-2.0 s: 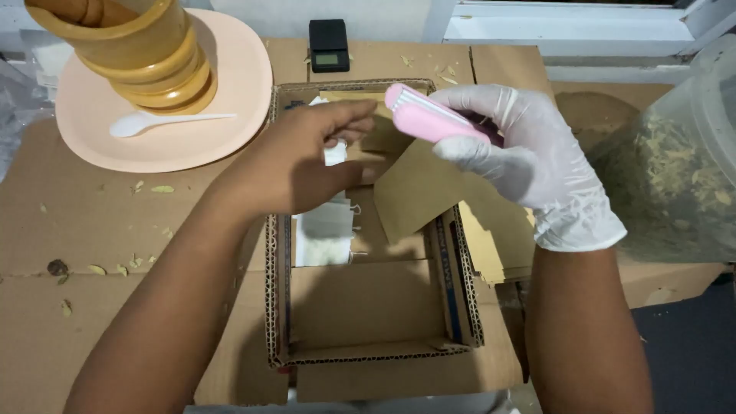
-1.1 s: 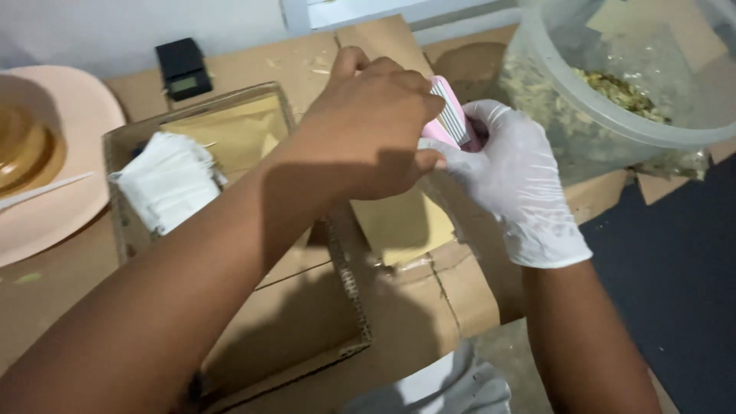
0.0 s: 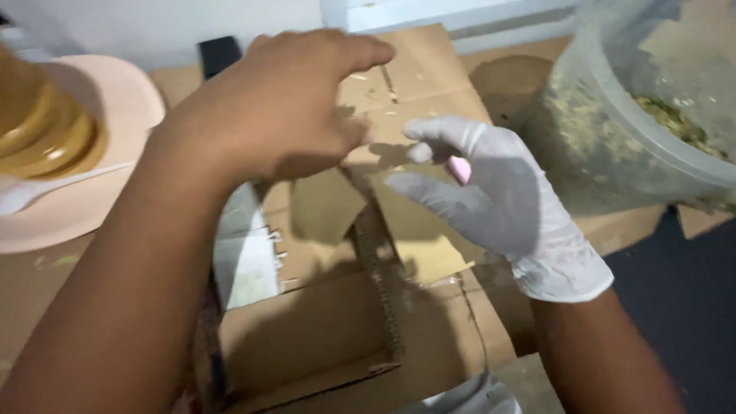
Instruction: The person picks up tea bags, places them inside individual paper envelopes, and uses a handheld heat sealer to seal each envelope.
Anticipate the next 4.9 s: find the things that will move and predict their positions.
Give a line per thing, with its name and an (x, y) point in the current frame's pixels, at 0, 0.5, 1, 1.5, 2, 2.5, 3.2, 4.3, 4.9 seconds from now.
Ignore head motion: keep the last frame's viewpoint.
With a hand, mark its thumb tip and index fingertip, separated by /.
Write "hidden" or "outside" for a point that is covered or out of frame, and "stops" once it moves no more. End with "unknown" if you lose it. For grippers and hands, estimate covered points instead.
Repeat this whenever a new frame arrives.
brown paper envelope: (325, 205) (297, 199) (283, 160) (272, 155) (261, 142) (273, 146) (250, 151) (248, 145) (243, 145)
stack of white tea bags: (241, 210) (241, 210) (241, 210) (241, 210) (241, 210) (241, 210) (206, 180) (209, 198) (198, 183)
left hand: (354, 120)/(390, 48) (227, 213)/(239, 133) (259, 142)/(266, 139) (242, 135)/(255, 145) (184, 139)/(189, 156) (229, 133)/(232, 137) (198, 178)/(176, 146) (180, 196)/(193, 176) (134, 183)/(173, 174)
right hand: (397, 179)/(403, 129) (284, 168)/(277, 105) (279, 137)/(281, 78) (272, 133)/(262, 77) (284, 127)/(267, 81) (305, 131)/(265, 96) (277, 153)/(255, 146) (281, 164)/(275, 147) (276, 167)/(268, 145)

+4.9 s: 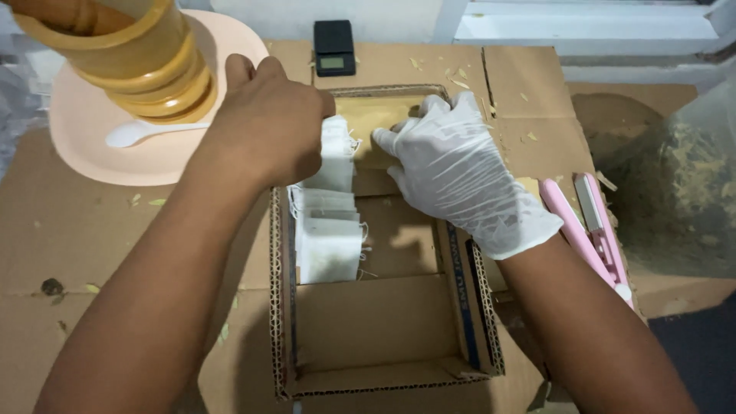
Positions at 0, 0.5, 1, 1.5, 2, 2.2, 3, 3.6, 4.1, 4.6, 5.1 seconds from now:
brown paper envelope: (369, 130) (365, 129) (367, 129) (397, 129) stops
stack of white tea bags: (331, 159) (332, 172) (336, 162) (337, 160) (337, 158) (332, 154) (337, 153) (332, 151) (336, 147) (335, 145) (346, 165)
left hand: (277, 147)/(304, 144) (303, 166)/(292, 160) (317, 150)/(315, 123) (291, 155)/(340, 131) (318, 170)/(317, 141) (300, 164)/(322, 112) (291, 171)/(278, 126) (281, 168)/(273, 124) (295, 154)/(284, 126) (282, 152)/(282, 134) (304, 145)/(342, 130)
right hand: (395, 157)/(391, 134) (400, 161)/(398, 148) (401, 167)/(395, 145) (385, 208)/(375, 197) (396, 249)/(377, 198) (408, 184)/(376, 191) (376, 204)/(357, 206) (379, 202)/(351, 197) (379, 204)/(351, 187) (384, 202)/(352, 190) (383, 193)/(352, 188)

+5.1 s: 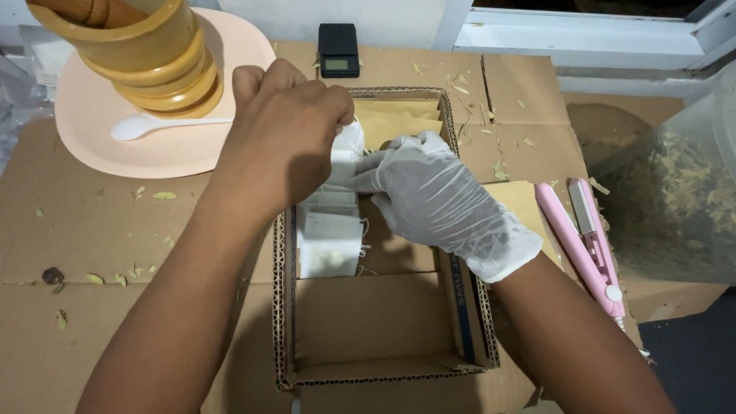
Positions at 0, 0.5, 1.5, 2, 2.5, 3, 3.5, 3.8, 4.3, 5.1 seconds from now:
pink handheld heat sealer: (584, 243) (584, 243) (584, 243) (584, 243) (584, 243) (584, 243) (584, 243) (584, 243) (584, 243) (635, 220)
stack of white tea bags: (342, 163) (333, 182) stops
white tea bag: (348, 136) (368, 127) (409, 174) (403, 175) (395, 180) (391, 162) (402, 145) stops
left hand: (301, 143)/(339, 130) (343, 113)/(363, 98) (346, 123)/(353, 70) (353, 166)/(346, 82) (367, 173)/(374, 173) (366, 144)/(368, 153) (380, 151)/(372, 118) (416, 167)/(424, 145) (502, 191)/(502, 190) (593, 275)/(623, 229)
right hand: (377, 193)/(347, 188) (408, 136)/(397, 83) (431, 157)/(423, 97) (422, 163)/(416, 106) (417, 156)/(407, 103) (419, 142)/(411, 92) (410, 141)/(419, 102) (453, 167)/(455, 125) (532, 201)/(542, 160) (599, 255)/(622, 219)

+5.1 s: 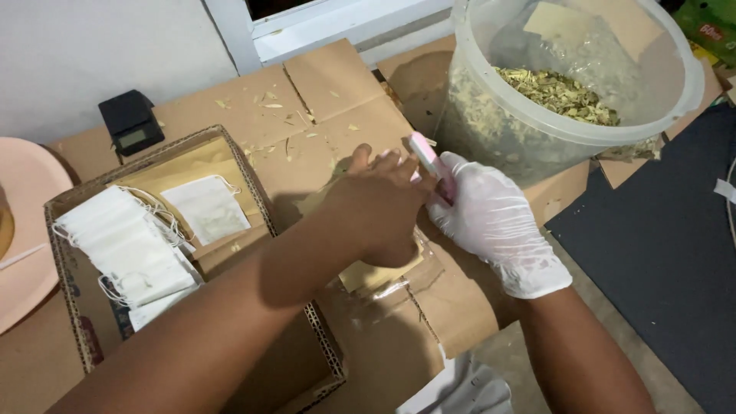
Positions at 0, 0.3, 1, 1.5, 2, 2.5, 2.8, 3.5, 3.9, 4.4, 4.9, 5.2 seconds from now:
pink handheld heat sealer: (435, 170) (362, 160) (55, 190) (136, 175) (88, 197) (107, 177) (78, 191) (96, 215) (93, 219) (87, 223) (98, 224) (90, 229)
white tea bag: (207, 209) (207, 209) (180, 221) (172, 211) (111, 235) (108, 224) (120, 220) (143, 232) (143, 233) (141, 236) (151, 239) (143, 240)
left hand: (414, 240)/(431, 182) (384, 195)/(346, 44) (156, 227)/(149, 194) (122, 195)/(140, 202) (57, 211)/(80, 208) (60, 215)/(49, 205) (70, 217)/(34, 202) (141, 229)/(133, 229) (145, 226)/(132, 227) (143, 236)/(129, 235) (145, 237)/(128, 211) (140, 237)/(123, 217)
right hand: (434, 209)/(443, 166) (383, 189)/(365, 116) (162, 201)/(124, 174) (206, 191)/(174, 155) (189, 204)/(139, 154) (203, 176)/(145, 132) (184, 176)/(133, 157) (157, 230)/(114, 187) (148, 236)/(107, 196) (142, 232)/(105, 198) (159, 232)/(128, 209) (145, 223)/(123, 188)

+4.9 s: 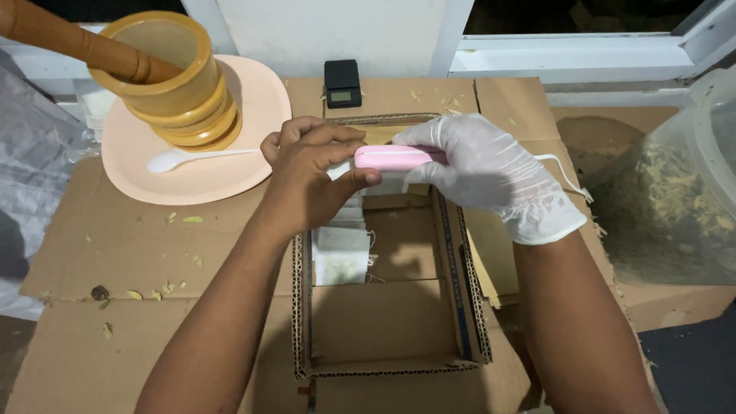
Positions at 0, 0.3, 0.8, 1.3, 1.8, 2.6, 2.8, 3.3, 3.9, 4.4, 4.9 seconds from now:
right hand: (401, 179)/(385, 153) (402, 169)/(403, 137) (394, 172)/(396, 150) (387, 188)/(395, 135) (386, 187)/(392, 130) (391, 180)/(403, 127) (391, 178)/(405, 128) (395, 173)/(403, 140) (396, 173)/(406, 142) (391, 175)/(399, 145) (395, 170)/(402, 136)

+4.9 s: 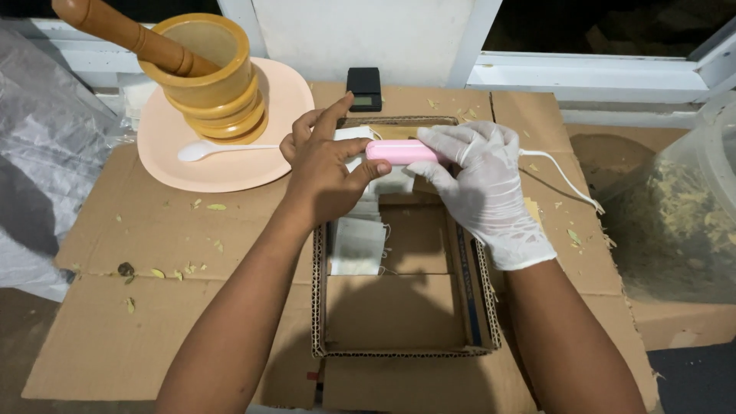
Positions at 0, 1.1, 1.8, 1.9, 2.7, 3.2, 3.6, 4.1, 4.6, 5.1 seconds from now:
right hand: (412, 167)/(420, 134) (409, 177)/(404, 126) (405, 182)/(406, 125) (405, 182)/(406, 126) (405, 185)/(406, 126) (407, 177)/(407, 128) (415, 175)/(413, 142) (415, 173)/(414, 142) (405, 182)/(410, 135) (405, 182)/(411, 136)

